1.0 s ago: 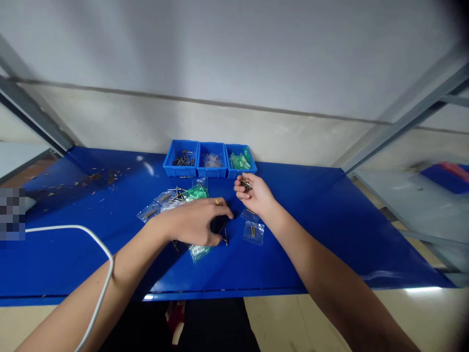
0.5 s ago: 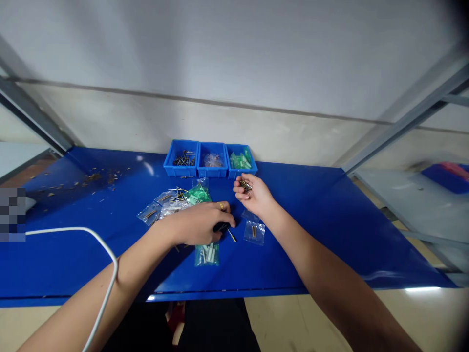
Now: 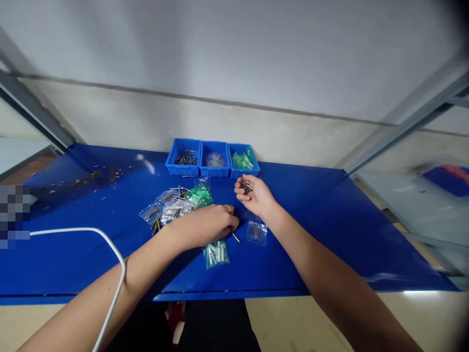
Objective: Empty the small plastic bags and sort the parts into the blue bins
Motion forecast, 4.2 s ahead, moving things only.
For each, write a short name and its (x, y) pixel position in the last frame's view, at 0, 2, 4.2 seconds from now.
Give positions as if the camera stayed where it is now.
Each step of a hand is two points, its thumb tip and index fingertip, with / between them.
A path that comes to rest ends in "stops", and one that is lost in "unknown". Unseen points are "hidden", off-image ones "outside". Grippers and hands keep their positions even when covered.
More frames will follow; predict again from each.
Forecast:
handful of metal pins: (246, 186) (238, 195) (236, 195)
left hand: (227, 228)/(227, 238) (193, 236)/(200, 235) (195, 242)/(207, 243)
right hand: (240, 176)/(242, 177) (229, 185)/(234, 185) (228, 184)/(230, 186)

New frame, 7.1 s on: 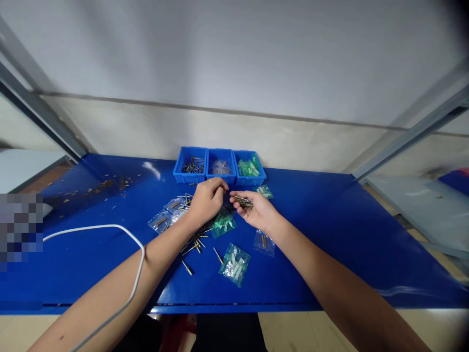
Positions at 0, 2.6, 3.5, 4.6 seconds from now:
handful of metal pins: (243, 202) hidden (192, 166) (192, 166)
green bag of white parts: (234, 264) (234, 264) (234, 264) (227, 219)
clear bag of brass pins: (264, 242) (264, 242) (257, 217) (244, 210)
small green bag of parts: (264, 192) (264, 192) (264, 192) (245, 194)
bunch of green bags: (222, 223) (222, 223) (222, 223) (211, 201)
bunch of clear bags of pins: (170, 213) (170, 213) (170, 213) (200, 209)
loose metal pins: (196, 242) (196, 242) (196, 242) (214, 229)
left hand: (219, 188)/(227, 193) (245, 215)/(241, 221) (192, 271)/(177, 210) (211, 220)/(201, 184)
right hand: (235, 196)/(232, 195) (179, 168)/(178, 172) (246, 287)/(248, 220) (231, 233)/(235, 195)

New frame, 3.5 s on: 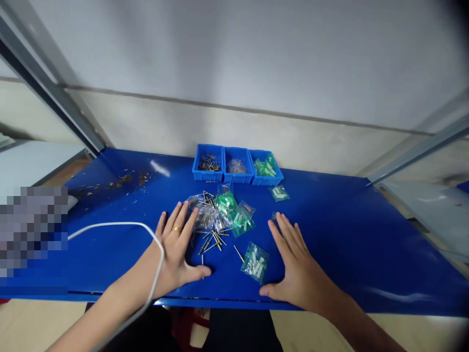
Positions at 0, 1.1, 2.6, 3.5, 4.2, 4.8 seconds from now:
green bag of white parts: (255, 262) (247, 219) (261, 206) (259, 209) (267, 215) (267, 215)
clear bag of brass pins: (276, 217) (263, 210) hidden (269, 226) stops
small green bag of parts: (279, 193) (262, 194) hidden hidden hidden hidden
bunch of green bags: (231, 210) (232, 200) (240, 193) (238, 195) (240, 197) (243, 201)
bunch of clear bags of pins: (204, 212) (219, 207) (230, 211) (230, 212) (202, 205) (202, 205)
loose metal pins: (213, 240) (229, 228) (238, 223) stops
left hand: (212, 267)/(198, 207) (228, 218)/(218, 182) (226, 185)/(227, 189) (223, 187)/(226, 192) (228, 185)/(227, 191) (247, 203)/(247, 195)
right hand: (264, 285)/(270, 220) (248, 232)/(253, 194) (259, 192)/(247, 190) (266, 208)/(254, 198) (268, 206)/(263, 195) (269, 190)/(256, 186)

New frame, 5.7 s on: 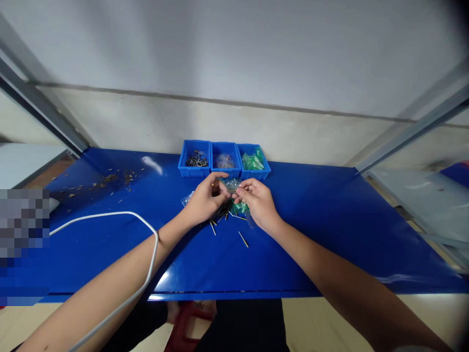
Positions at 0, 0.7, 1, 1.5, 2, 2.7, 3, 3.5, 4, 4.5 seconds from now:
single brass-tipped pin: (243, 239) (243, 239) (243, 239) (243, 239) (243, 239) (243, 239) (243, 239) (247, 234) (244, 230) (241, 226)
small clear plastic bag: (231, 188) (231, 189) (230, 188) (231, 188) (232, 188) (222, 161) hidden hidden hidden hidden
left hand: (233, 196)/(229, 178) (228, 188)/(224, 192) (227, 191)/(224, 192) (233, 192)/(227, 191) (231, 192)/(228, 189) (215, 178)/(215, 156) (235, 211)/(238, 211) (247, 236)/(243, 236) (248, 234)/(252, 234) (242, 207)/(250, 208)
right hand: (233, 190)/(240, 189) (234, 185)/(236, 191) (234, 184)/(235, 190) (231, 191)/(239, 189) (233, 191)/(239, 192) (239, 193)/(239, 192) (241, 189)/(243, 189) (242, 187)/(245, 187) (242, 186)/(246, 186) (246, 176)/(246, 184)

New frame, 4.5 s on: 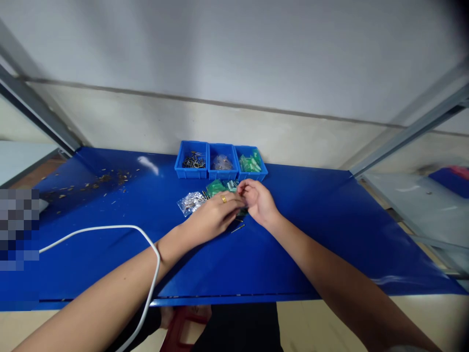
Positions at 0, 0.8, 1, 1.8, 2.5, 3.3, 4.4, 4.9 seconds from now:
small clear plastic bag: (242, 198) (226, 190) (226, 190) (227, 190) (229, 191) (228, 192) hidden hidden
left hand: (239, 209)/(248, 210) (230, 197)/(224, 177) (230, 197)/(222, 172) (225, 189)/(225, 191) (230, 192)/(229, 195) (229, 193)/(227, 192) (217, 192)/(224, 189) (220, 204)/(227, 194)
right hand: (243, 178)/(243, 187) (227, 193)/(231, 197) (226, 193)/(230, 198) (226, 193)/(232, 199) (232, 187)/(230, 191) (225, 197)/(232, 190) (231, 195)/(232, 195) (232, 194)/(233, 194)

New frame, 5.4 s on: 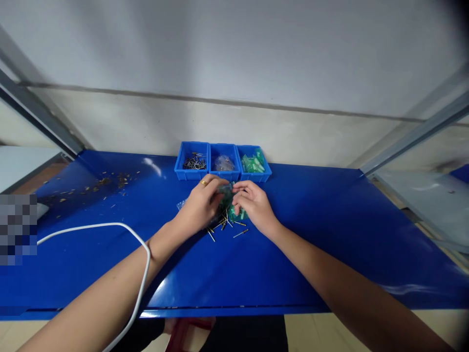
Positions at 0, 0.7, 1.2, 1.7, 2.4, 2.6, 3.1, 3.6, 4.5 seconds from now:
small clear plastic bag: (226, 189) (229, 190) (229, 190) (229, 194) (227, 192) (228, 194) (229, 193) (227, 189) (225, 162)
left hand: (220, 193)/(230, 186) (228, 190)/(220, 179) (228, 191)/(222, 180) (231, 193)/(227, 189) (227, 189)/(226, 183) (227, 189)/(225, 194) (233, 202)/(228, 192) (230, 199)/(227, 184) (219, 175)/(223, 161)
right hand: (231, 198)/(234, 190) (227, 195)/(233, 201) (227, 196)/(233, 201) (230, 202)/(238, 202) (230, 193)/(233, 195) stops

